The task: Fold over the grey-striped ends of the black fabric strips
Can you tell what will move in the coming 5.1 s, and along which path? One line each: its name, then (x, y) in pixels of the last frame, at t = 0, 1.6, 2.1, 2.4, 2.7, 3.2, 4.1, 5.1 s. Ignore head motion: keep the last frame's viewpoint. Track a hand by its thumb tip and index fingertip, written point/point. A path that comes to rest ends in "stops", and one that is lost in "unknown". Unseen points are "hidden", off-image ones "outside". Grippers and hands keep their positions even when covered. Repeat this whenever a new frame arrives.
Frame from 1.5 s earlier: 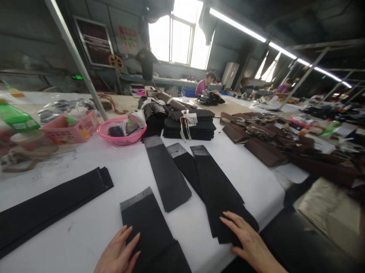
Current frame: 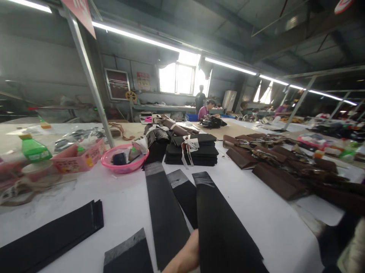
black fabric strip with narrow grey end: hidden outside outside outside outside outside (102, 272) (105, 268)

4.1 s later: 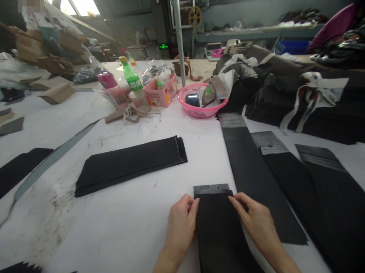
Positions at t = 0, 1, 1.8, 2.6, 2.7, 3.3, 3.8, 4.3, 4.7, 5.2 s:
black fabric strip with narrow grey end: (221, 237) (220, 233) (221, 231) (221, 231) (221, 232) (221, 235) (223, 239) (223, 239) (225, 242) (228, 253)
left hand: (198, 198)/(196, 212) (199, 196)/(196, 211) (202, 196)/(197, 212) (201, 197)/(197, 213) (201, 197)/(196, 213) (199, 197)/(196, 211) (199, 197)/(196, 211) (199, 198)/(196, 211) (197, 198)/(195, 210) (196, 199)/(196, 197)
right hand: (231, 198)/(232, 204) (229, 196)/(233, 204) (231, 194)/(234, 202) (231, 194)/(234, 202) (231, 193)/(234, 202) (229, 194)/(233, 202) (230, 194)/(233, 201) (231, 194)/(234, 201) (231, 194)/(236, 199) (230, 194)/(232, 196)

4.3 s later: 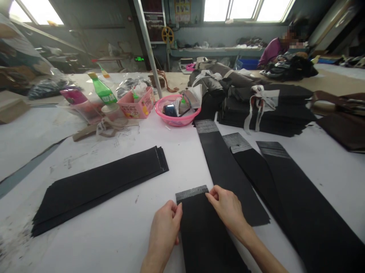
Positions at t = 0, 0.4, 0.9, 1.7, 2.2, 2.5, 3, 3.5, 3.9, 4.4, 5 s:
black fabric strip with narrow grey end: (205, 237) (207, 240) (210, 249) (210, 257) (209, 255) (209, 253) (210, 253) (209, 251) (209, 251) (211, 255) (210, 251)
left hand: (181, 203)/(179, 217) (180, 204)/(178, 216) (178, 205)/(178, 203) (180, 207)/(184, 205) (186, 200)/(188, 200) (185, 195)/(186, 189) (186, 197)/(189, 193) (185, 199)/(191, 190) (187, 201)/(192, 192) (189, 202)/(192, 195) (190, 201)/(196, 193)
right hand: (209, 193)/(212, 199) (209, 193)/(214, 197) (208, 193)/(210, 194) (195, 194)/(193, 190) (195, 193)/(194, 189) (195, 193)/(195, 191) (197, 194)/(194, 195) (198, 194)/(194, 194) (198, 196)/(193, 194) (200, 195)/(198, 195) (203, 194)/(198, 194)

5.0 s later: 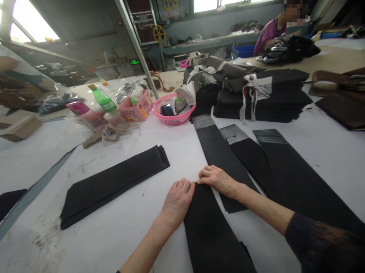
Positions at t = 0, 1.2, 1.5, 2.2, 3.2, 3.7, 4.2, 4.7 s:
black fabric strip with wide grey end: (197, 184) (202, 183) (203, 183) (202, 183) (187, 187) stops
left hand: (190, 191)/(195, 183) (192, 192)/(201, 182) (193, 191)/(202, 182) (194, 192)/(202, 181) (181, 194)/(184, 190) (179, 196)/(183, 190) (172, 196)/(182, 187) (176, 197)/(183, 188)
right hand: (201, 184)/(197, 184) (206, 183)/(205, 183) (206, 182)/(204, 181) (209, 183)/(203, 182) (197, 187)/(185, 184) (197, 189)/(185, 186) (196, 188)/(184, 185) (198, 189)/(190, 184)

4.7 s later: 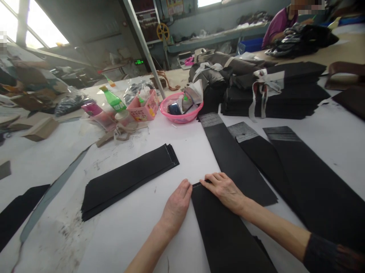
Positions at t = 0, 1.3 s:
black fabric strip with wide grey end: (197, 185) (203, 195)
black fabric strip with narrow grey end: (222, 233) (229, 257)
left hand: (187, 194)/(194, 186) (196, 198)/(202, 199)
right hand: (209, 187)/(200, 181) (211, 190)/(207, 194)

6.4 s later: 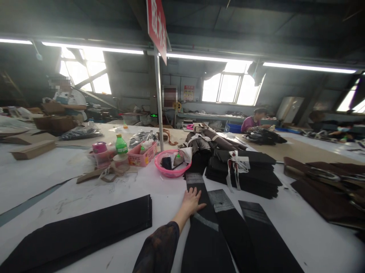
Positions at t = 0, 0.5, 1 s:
black fabric strip with wide grey end: (204, 246) outside outside
left hand: (207, 204)/(202, 193) (182, 241)/(187, 235) outside

